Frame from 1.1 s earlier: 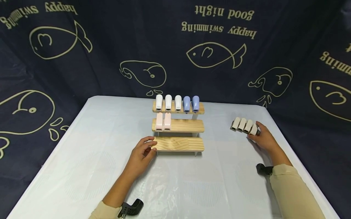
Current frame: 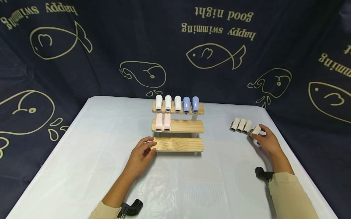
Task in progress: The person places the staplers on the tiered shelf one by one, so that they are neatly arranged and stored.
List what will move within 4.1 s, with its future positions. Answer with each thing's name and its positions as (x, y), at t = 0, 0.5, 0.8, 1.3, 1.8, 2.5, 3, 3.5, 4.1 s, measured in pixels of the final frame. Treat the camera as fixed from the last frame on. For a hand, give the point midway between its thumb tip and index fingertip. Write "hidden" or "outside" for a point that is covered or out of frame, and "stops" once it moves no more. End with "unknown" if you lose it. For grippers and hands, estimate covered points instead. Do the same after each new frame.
cream mini stapler: (256, 131) (248, 123) (241, 120) (225, 122) (211, 122) (190, 125) (180, 125) (177, 125) (176, 124)
right hand: (257, 129) (250, 122) (241, 119) (226, 121) (211, 123) (189, 126) (179, 126) (176, 127) (175, 126)

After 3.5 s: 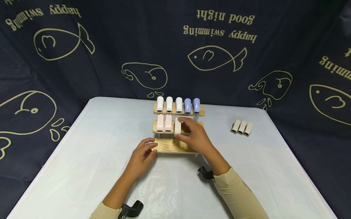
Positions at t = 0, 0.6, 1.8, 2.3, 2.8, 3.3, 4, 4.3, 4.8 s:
right hand: (177, 128) (177, 128) (176, 127) (183, 130) (230, 124) (252, 125) (250, 128) (250, 128) (253, 125)

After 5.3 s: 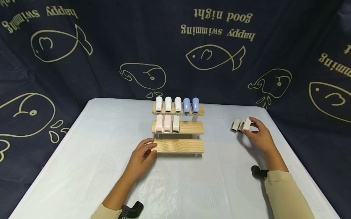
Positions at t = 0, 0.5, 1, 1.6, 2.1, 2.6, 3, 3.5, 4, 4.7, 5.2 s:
cream mini stapler: (246, 125) (238, 123) (226, 123) (205, 125) (190, 127) (186, 126) stops
right hand: (248, 124) (239, 123) (227, 123) (205, 125) (190, 128) (185, 128) (184, 127) (184, 126) (185, 126) (185, 127) (201, 126)

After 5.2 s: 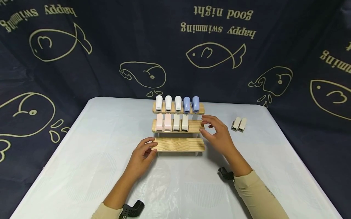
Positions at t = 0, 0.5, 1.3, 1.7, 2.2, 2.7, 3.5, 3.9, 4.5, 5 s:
cream mini stapler: (242, 124) (242, 124) (242, 124) (242, 124) (243, 124) (246, 123) (222, 124) (205, 125) (194, 125) (194, 123)
right hand: (201, 125) (232, 121) (245, 121) (244, 123) (245, 123) (247, 122) (222, 124) (204, 126) (194, 126) (193, 125)

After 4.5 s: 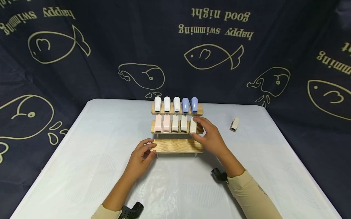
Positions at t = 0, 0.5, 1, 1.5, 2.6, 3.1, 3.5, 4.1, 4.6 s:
right hand: (193, 127) (192, 126) (191, 126) (192, 126) (200, 124) (229, 121) (238, 121) stops

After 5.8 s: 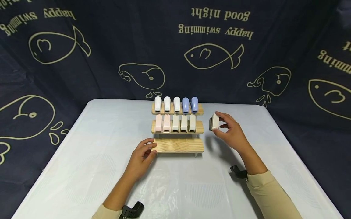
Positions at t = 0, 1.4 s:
cream mini stapler: (215, 122) (200, 124)
right hand: (216, 121) (200, 125)

